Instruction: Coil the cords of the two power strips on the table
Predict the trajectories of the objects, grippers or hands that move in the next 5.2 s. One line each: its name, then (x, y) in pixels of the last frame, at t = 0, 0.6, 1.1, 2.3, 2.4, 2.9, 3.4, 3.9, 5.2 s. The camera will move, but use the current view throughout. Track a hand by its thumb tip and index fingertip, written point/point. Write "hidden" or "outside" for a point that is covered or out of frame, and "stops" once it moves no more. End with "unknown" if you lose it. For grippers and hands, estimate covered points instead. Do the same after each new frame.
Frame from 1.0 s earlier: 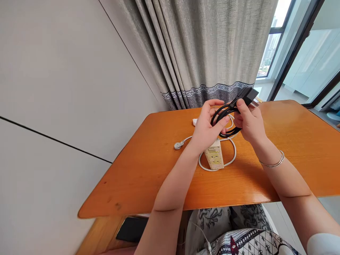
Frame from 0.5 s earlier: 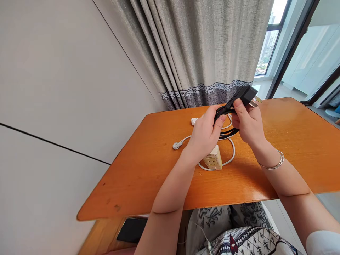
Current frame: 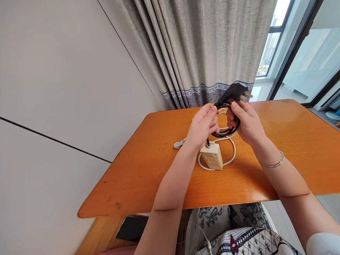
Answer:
cream power strip with black cord: (212, 155) (210, 150) (211, 150) (199, 144) (199, 142) (223, 118) (234, 110) (235, 110) (265, 99)
left hand: (220, 101)/(217, 114) (198, 89)/(201, 104) (196, 88)/(201, 102) (154, 95)/(165, 99) (150, 93)/(161, 99) (178, 88)/(182, 99) (207, 99)/(211, 108) (217, 103)/(216, 113) (224, 109)/(230, 116)
right hand: (227, 104)/(228, 105) (214, 124)/(214, 115) (214, 119)/(215, 116) (202, 160)/(195, 147) (205, 156)/(199, 147) (232, 122)/(226, 107) (236, 106)/(238, 82) (230, 104)/(228, 100) (269, 87)/(267, 93)

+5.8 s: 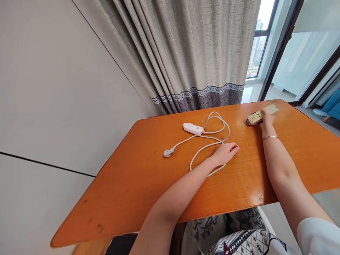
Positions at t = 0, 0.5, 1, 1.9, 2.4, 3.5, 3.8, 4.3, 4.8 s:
white power strip with white cord: (193, 129) (193, 129) (193, 129) (193, 129) (192, 130) (193, 131) (193, 131) (198, 133) (201, 125)
left hand: (239, 149)/(239, 152) (240, 155)/(240, 154) (239, 155)/(240, 155) (239, 156)/(240, 156) (222, 149)/(223, 147) (203, 147)/(204, 139) (195, 136)/(199, 137) (197, 111)/(204, 121) (205, 133)/(204, 135)

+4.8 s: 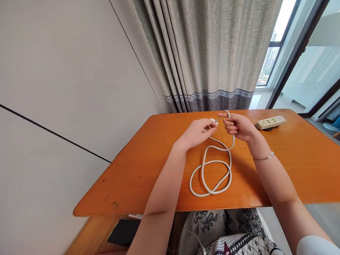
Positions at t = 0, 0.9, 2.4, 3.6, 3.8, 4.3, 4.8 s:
white power strip with white cord: (212, 124) (203, 142) (212, 144) (213, 158) (212, 155) (216, 158) (214, 148)
left hand: (217, 131)/(216, 132) (177, 100)/(188, 108) (216, 125)/(217, 130) (217, 120)/(217, 133) (219, 120)/(222, 131) (214, 113)/(215, 126) (188, 106)/(193, 112)
right hand: (225, 121)/(218, 115) (221, 124)/(221, 118) (207, 145)/(212, 135) (228, 119)/(224, 122) (229, 118)/(228, 123) (227, 121)/(223, 117) (232, 112)/(230, 108)

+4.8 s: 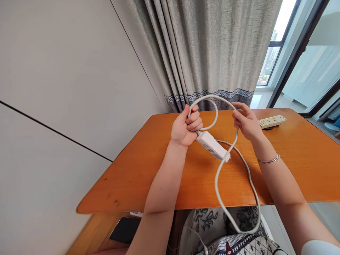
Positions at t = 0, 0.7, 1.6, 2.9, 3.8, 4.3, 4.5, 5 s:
white power strip with white cord: (214, 147) (213, 144) (205, 144) (217, 152) (209, 141) (204, 142) (207, 150) (219, 170)
left hand: (188, 105)/(192, 111) (198, 104)/(198, 120) (202, 111)/(203, 119) (183, 102)/(192, 119) (207, 119)/(212, 116) (207, 115)/(207, 108) (214, 116)/(215, 123) (218, 124)/(218, 140)
right hand: (231, 111)/(229, 106) (216, 138)/(211, 120) (220, 145)/(202, 142) (214, 134)/(213, 112) (217, 143)/(212, 136) (221, 147)/(207, 129) (225, 127)/(217, 120) (233, 120)/(223, 124)

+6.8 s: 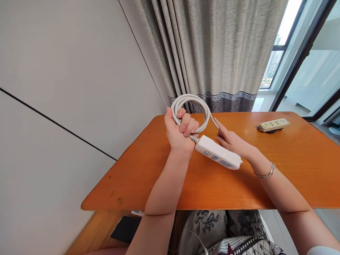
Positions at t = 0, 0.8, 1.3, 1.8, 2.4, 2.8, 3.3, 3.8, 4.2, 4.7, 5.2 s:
white power strip with white cord: (218, 153) (209, 141) (215, 146) (213, 141) (216, 141) (219, 157) (220, 176) (222, 162) (220, 168) (224, 156) (215, 144)
left hand: (165, 105)/(178, 118) (151, 103)/(177, 119) (168, 104)/(186, 121) (168, 103)/(186, 120) (207, 111)/(207, 124) (231, 130)/(226, 140) (209, 132)/(212, 145) (178, 106)/(192, 121) (184, 109)/(197, 126) (180, 107)/(197, 122) (200, 109)/(203, 122)
right hand: (216, 138)/(213, 119) (224, 133)/(216, 126) (227, 132)/(221, 129) (226, 136)/(218, 132) (225, 156)/(208, 147) (231, 134)/(229, 129) (243, 123)/(239, 128) (221, 145)/(215, 128) (235, 115)/(230, 117) (225, 147)/(217, 130) (222, 145)/(214, 140)

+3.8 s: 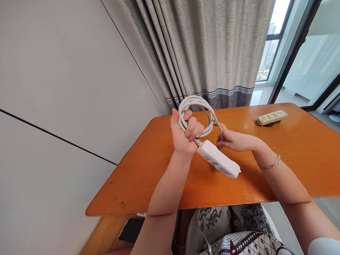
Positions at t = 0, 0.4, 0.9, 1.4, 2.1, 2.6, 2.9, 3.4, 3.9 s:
white power strip with white cord: (218, 159) (216, 166) (220, 153) (210, 143) (218, 153) (227, 155) (228, 158) (222, 166) (220, 175)
left hand: (168, 106)/(183, 121) (174, 109)/(188, 125) (170, 107)/(188, 121) (190, 107)/(195, 121) (185, 108)/(199, 125) (198, 114)/(210, 125) (200, 113)/(207, 127) (199, 114)/(208, 125) (209, 134)/(217, 137)
right hand: (217, 143)/(210, 126) (228, 111)/(225, 113) (222, 144)/(212, 128) (218, 142)/(209, 138) (206, 143)/(202, 131) (205, 139)/(208, 115) (211, 128)/(219, 108) (227, 105)/(221, 121) (224, 126)/(227, 137)

